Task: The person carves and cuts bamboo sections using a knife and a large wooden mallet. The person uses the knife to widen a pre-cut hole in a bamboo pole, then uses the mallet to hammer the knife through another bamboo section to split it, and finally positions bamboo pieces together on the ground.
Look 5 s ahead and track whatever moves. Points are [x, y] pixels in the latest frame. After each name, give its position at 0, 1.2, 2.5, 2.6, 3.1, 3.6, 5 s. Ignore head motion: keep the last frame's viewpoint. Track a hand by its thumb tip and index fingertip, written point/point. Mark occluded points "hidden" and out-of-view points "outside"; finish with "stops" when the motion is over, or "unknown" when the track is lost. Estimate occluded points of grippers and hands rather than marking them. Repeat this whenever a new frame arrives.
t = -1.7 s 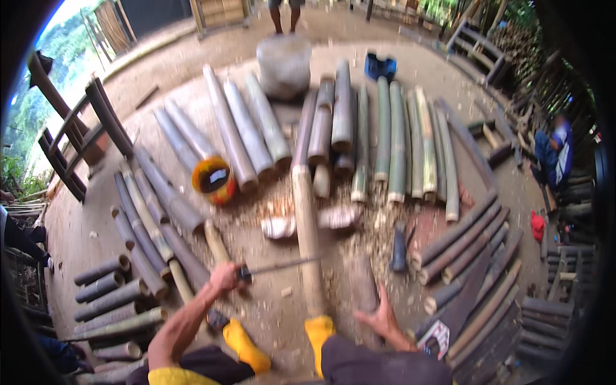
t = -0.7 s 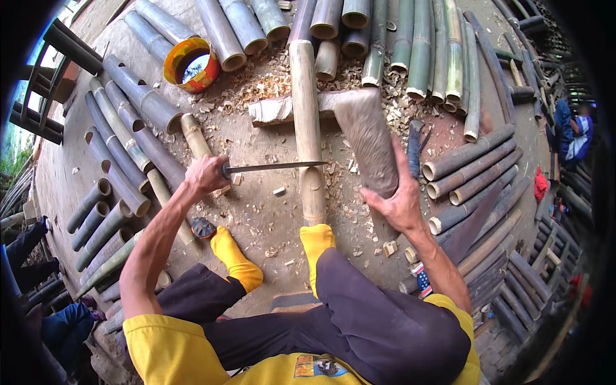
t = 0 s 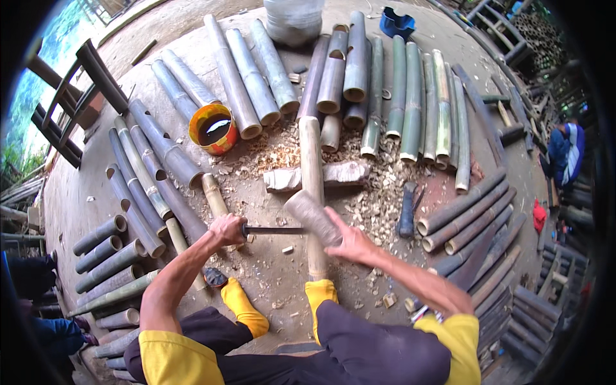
long straight knife: [265, 231] [281, 255] [279, 247] [278, 247] [281, 233] [280, 230] [282, 247]
wooden log mallet: [319, 221] [376, 253] [321, 332] [331, 263] [359, 243] [356, 246] [346, 298]
left hand: [242, 238]/[240, 231] [245, 252]/[244, 247] [242, 240]/[240, 236] [240, 242]/[239, 238] [246, 244]/[243, 235] [246, 238]/[242, 233] [243, 245]/[246, 238]
right hand: [325, 251]/[329, 212] [366, 266]/[383, 244] [344, 303]/[332, 290] [347, 270]/[346, 246] [357, 266]/[377, 227] [351, 265]/[369, 225] [354, 295]/[360, 265]

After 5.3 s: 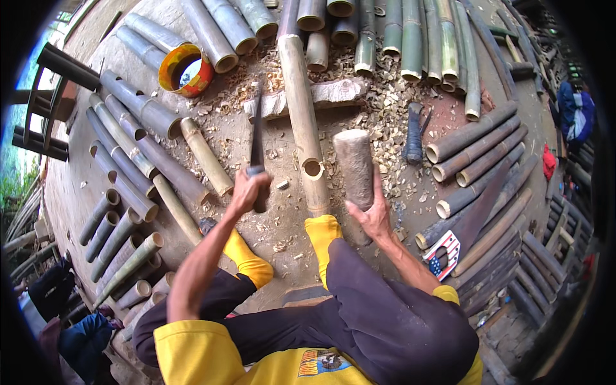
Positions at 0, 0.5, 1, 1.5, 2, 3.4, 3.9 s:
long straight knife: [257, 149] [465, 116] [469, 146] stops
curved knife with black wrapped handle: [414, 128] [414, 128] [411, 126] [395, 155] [196, 70] [353, 178] [327, 205]
left hand: [269, 178]/[265, 180] [270, 183]/[260, 165] [266, 198]/[260, 183] [263, 196]/[257, 184] [259, 196]/[252, 190] [337, 175]/[352, 172] [328, 193]/[334, 204]
right hand: [346, 205]/[375, 164] [445, 152]/[461, 149] [399, 144]/[419, 127] [393, 173]/[397, 159] [206, 80]/[199, 65] [367, 184]/[339, 175] [329, 222]/[328, 199]

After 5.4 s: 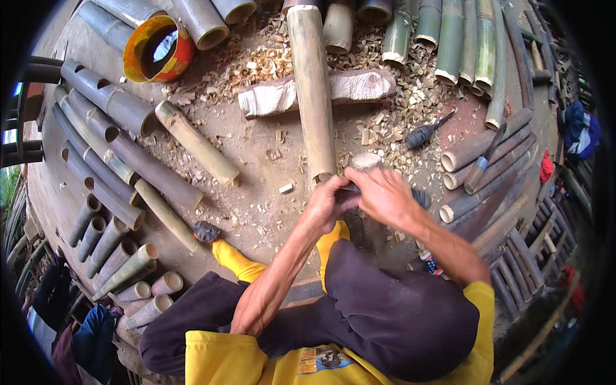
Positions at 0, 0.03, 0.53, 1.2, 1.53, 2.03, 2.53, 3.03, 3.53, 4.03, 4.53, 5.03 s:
curved knife with black wrapped handle: [366, 193] [366, 186] [337, 215] [356, 193] [360, 186] [311, 225] [280, 167] [290, 232] [267, 197] [316, 235] [270, 198] [271, 194]
left hand: [347, 179]/[356, 181] [344, 177]/[354, 178] [339, 198]/[345, 208] [345, 179]/[353, 180] [351, 202]/[361, 190] [314, 254]/[303, 239] [251, 164]/[256, 156] [270, 241]/[267, 230] [243, 201]/[246, 193] [320, 256]/[310, 243] [254, 201]/[253, 192] [255, 204]/[254, 192]
right hand: [358, 196]/[350, 180] [355, 192]/[349, 177] [341, 219]/[340, 204] [356, 194]/[355, 181] [358, 192]/[352, 179] [307, 239]/[301, 232] [275, 179]/[278, 154] [294, 230]/[278, 222] [275, 212]/[264, 188] [318, 242]/[301, 242] [287, 198]/[270, 181] [288, 199]/[271, 183]

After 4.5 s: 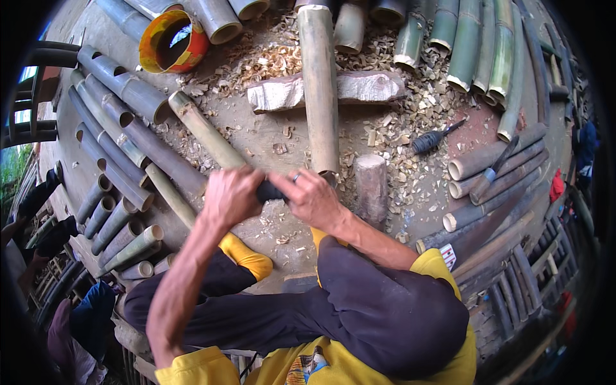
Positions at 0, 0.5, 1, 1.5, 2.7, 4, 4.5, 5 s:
curved knife with black wrapped handle: [273, 191] [275, 187] [314, 236] [300, 228] [363, 166] [345, 218] [343, 218] [369, 184]
left hand: [258, 192]/[258, 184] [258, 195]/[258, 184] [308, 252]/[299, 239] [302, 247]/[291, 232] [344, 264]/[329, 207] [342, 200]/[349, 207] [342, 201]/[337, 213] [361, 179]/[373, 178]
right hand: [290, 192]/[274, 174] [290, 193]/[275, 176] [316, 226]/[299, 224] [310, 226]/[300, 222] [354, 210]/[357, 175] [349, 237]/[345, 202] [342, 239]/[344, 210] [381, 194]/[376, 172]

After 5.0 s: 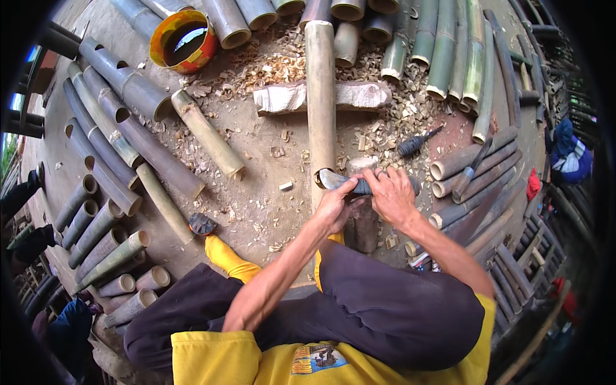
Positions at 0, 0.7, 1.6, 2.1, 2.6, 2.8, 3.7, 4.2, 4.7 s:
curved knife with black wrapped handle: [361, 185] [340, 181] [281, 213] [267, 180] [267, 202] [285, 234] [276, 180] [266, 198] [271, 189]
left hand: [354, 180]/[364, 179] [346, 230]/[335, 205] [270, 224]/[266, 209] [245, 175]/[250, 171] [251, 209]/[253, 198] [274, 247]/[268, 235] [257, 176]/[260, 170] [256, 207]/[256, 192] [286, 218]/[267, 199]
right hand: [373, 192]/[368, 172] [358, 210]/[368, 181] [287, 208]/[273, 203] [276, 188]/[276, 162] [284, 212]/[274, 192] [292, 230]/[275, 221] [290, 187]/[281, 162] [283, 198]/[269, 186] [333, 205]/[347, 156]

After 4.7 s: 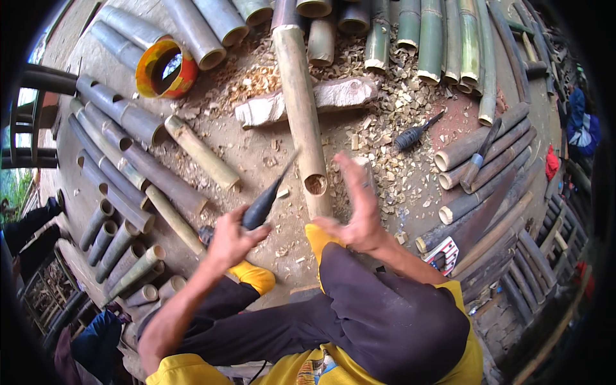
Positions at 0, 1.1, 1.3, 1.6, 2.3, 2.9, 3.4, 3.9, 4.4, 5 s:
curved knife with black wrapped handle: [264, 199] [367, 190] [359, 208] [342, 223] [346, 179] [433, 141] [435, 134] stops
short pale bamboo tube: [202, 153] [202, 153] [202, 153] [202, 153] [202, 153] [202, 153] [282, 173] [398, 228] [341, 204] [305, 234]
left hand: [278, 227]/[261, 209] [350, 183]/[363, 176] [352, 196]/[363, 199] [339, 214]/[345, 222] [336, 175]/[349, 170] [215, 167]/[204, 169] [294, 204]/[293, 179] [340, 234]/[344, 226] [350, 216]/[326, 189] [343, 212]/[307, 188]
right hand: [318, 213]/[329, 162] [381, 182]/[357, 172] [385, 221]/[357, 198] [351, 246]/[344, 211] [359, 172]/[355, 162] [418, 150]/[435, 137] [411, 144]/[427, 120] [367, 211]/[386, 181] [326, 197]/[329, 171] [327, 245]/[322, 191]

